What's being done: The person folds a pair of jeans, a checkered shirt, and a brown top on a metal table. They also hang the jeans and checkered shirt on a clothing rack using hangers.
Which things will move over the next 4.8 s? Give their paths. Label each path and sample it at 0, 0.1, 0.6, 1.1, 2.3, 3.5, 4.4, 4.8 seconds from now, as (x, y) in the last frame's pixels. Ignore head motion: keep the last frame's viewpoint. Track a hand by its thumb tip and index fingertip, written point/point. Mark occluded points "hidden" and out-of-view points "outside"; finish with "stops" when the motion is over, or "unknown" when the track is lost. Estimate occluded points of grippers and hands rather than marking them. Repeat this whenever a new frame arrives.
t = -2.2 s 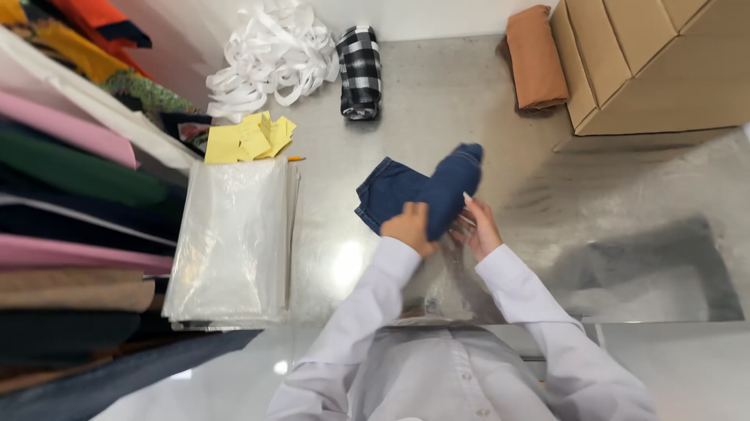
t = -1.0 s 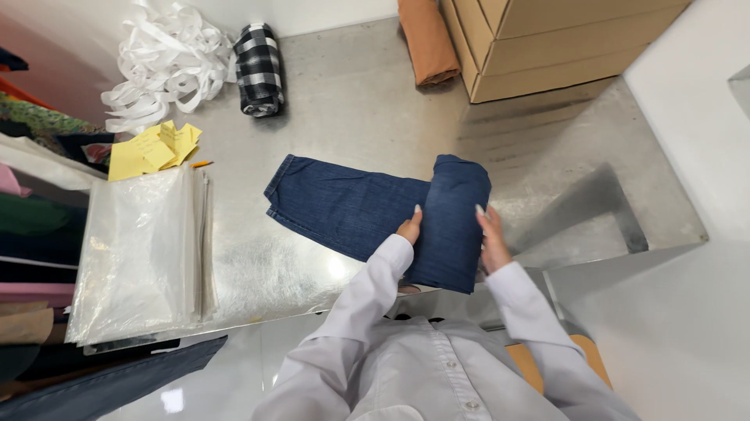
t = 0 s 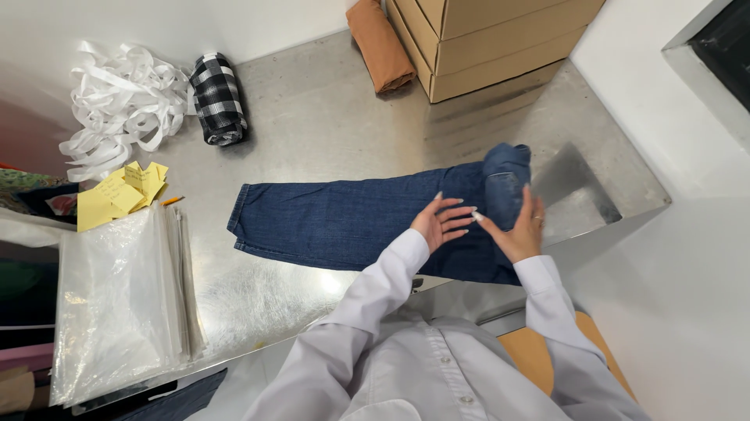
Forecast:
dark blue jeans: (387, 220) (389, 221) (408, 212) (415, 212) (444, 246) (356, 402) outside outside
left hand: (441, 194)/(460, 200) (448, 197)/(458, 202) (435, 217)/(435, 219) (431, 219)/(433, 221) (427, 231)/(425, 237) (342, 402)/(337, 375) (368, 416)/(350, 394) (333, 404)/(324, 407)
right hand: (476, 219)/(527, 185) (481, 216)/(543, 179) (544, 232)/(565, 199) (533, 232)/(581, 196) (514, 227)/(543, 200) outside/(382, 392) outside/(377, 410) (370, 414)/(378, 393)

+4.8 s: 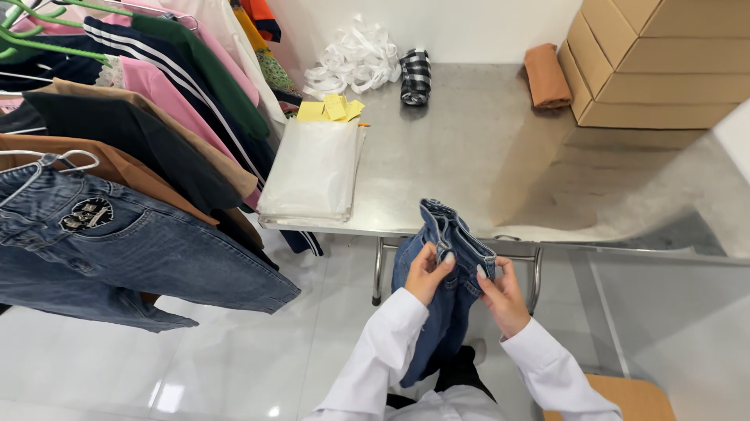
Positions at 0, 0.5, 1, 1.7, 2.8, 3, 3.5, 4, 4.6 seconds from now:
dark blue jeans: (450, 278) (454, 269) (444, 274) (419, 270) (262, 420) outside outside outside outside
left hand: (452, 257)/(441, 261) (414, 251)/(417, 253) (334, 234)/(334, 237) (330, 224)/(326, 235) (137, 369)/(140, 367) (111, 407)/(75, 395) (34, 414)/outside (33, 377)/outside (28, 357)/outside
right hand: (480, 272)/(487, 264) (504, 247)/(509, 247) (560, 224)/(568, 220) (501, 198)/(495, 207) (367, 307)/(361, 314) (303, 329)/(299, 330) (67, 391)/(51, 350) outside outside

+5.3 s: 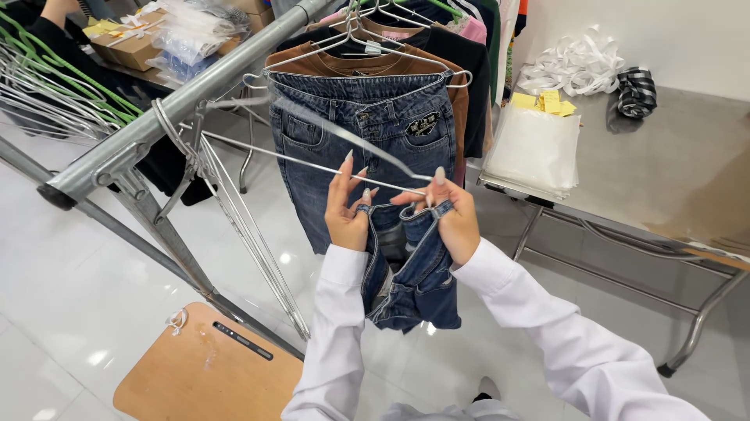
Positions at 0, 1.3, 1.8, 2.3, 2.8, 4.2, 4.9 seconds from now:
dark blue jeans: (412, 275) (567, 273) (589, 279) (585, 268) (545, 264) (567, 275) (567, 258)
white wire hanger: (316, 146) (545, 213) (585, 193) (585, 193) (555, 205) (601, 210) (594, 195)
left hand: (368, 191)/(347, 162) (415, 191)/(406, 198) (448, 180)/(440, 195) (462, 177)/(454, 200) (420, 186)/(432, 205) (445, 232)/(448, 232) (455, 197)/(454, 213)
right hand: (438, 171)/(427, 212) (720, 222)/(641, 258) (727, 253)/(669, 258) (711, 248)/(662, 246) (646, 251)/(640, 250) (697, 194)/(712, 226) (704, 190)/(700, 219)

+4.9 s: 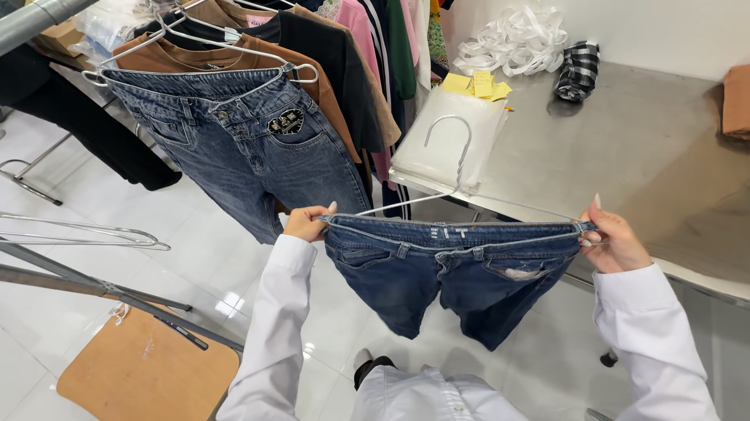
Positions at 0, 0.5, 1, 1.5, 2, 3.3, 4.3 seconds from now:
dark blue jeans: (445, 271) (449, 270) (442, 276) (437, 281) (441, 285) (246, 189) (221, 165)
white wire hanger: (455, 208) (465, 209) (457, 225) (450, 238) (455, 241) (216, 111) (178, 82)
left hand: (336, 204)/(337, 220) (355, 224)/(339, 230) (357, 225)/(354, 223) (350, 235)/(353, 229) (343, 242)/(350, 240) (185, 118)/(184, 127) (157, 88)/(157, 92)
right hand: (596, 197)/(588, 231) (599, 194)/(607, 223) (551, 233)/(574, 244) (515, 229)/(531, 255) (515, 247)/(535, 258) (307, 127)/(299, 112) (253, 94)/(244, 85)

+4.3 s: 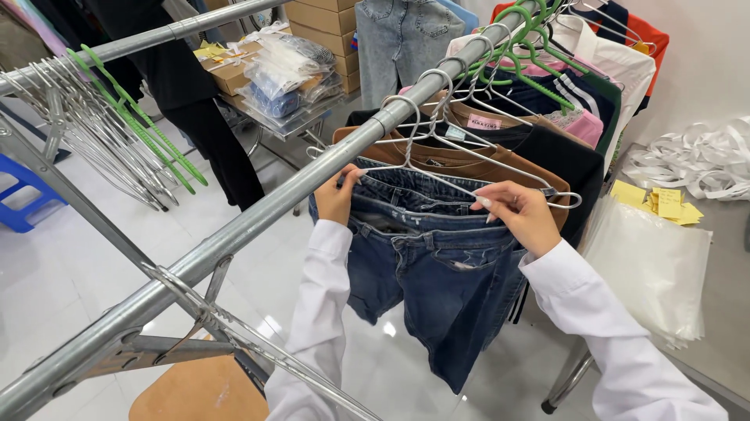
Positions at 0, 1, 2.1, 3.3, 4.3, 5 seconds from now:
dark blue jeans: (428, 271) (439, 308) stops
left hand: (364, 169)/(360, 172) (543, 269)/(544, 259) outside outside outside/(745, 326) outside/(735, 379)
right hand: (481, 201)/(474, 190) (740, 330)/(740, 323) outside outside outside outside

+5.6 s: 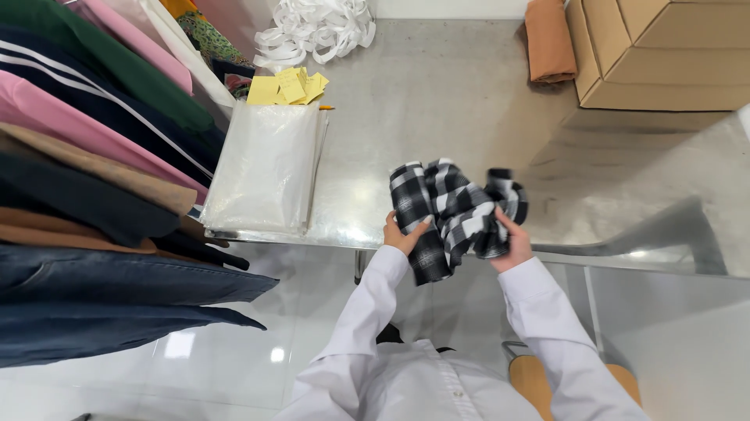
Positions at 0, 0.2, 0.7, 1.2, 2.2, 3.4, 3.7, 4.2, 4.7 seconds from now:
black and white checkered shirt: (452, 218) (466, 216) (472, 233) (469, 256) (306, 337) (268, 370) (261, 372) (275, 366) (308, 370)
left hand: (431, 220)/(394, 212) (442, 228)/(399, 214) (410, 230)/(388, 227) (415, 252)/(403, 246) (303, 383)/(291, 340) outside/(201, 409) (183, 420)/(199, 400) (194, 400)/(217, 374) outside/(207, 376)
right hand: (493, 205)/(484, 203) (516, 206)/(507, 201) (554, 230)/(555, 228) (427, 266)/(423, 255) (329, 330)/(298, 346) (261, 385)/(267, 375) (266, 372)/(257, 378) (269, 365)/(274, 349) (293, 343)/(294, 339)

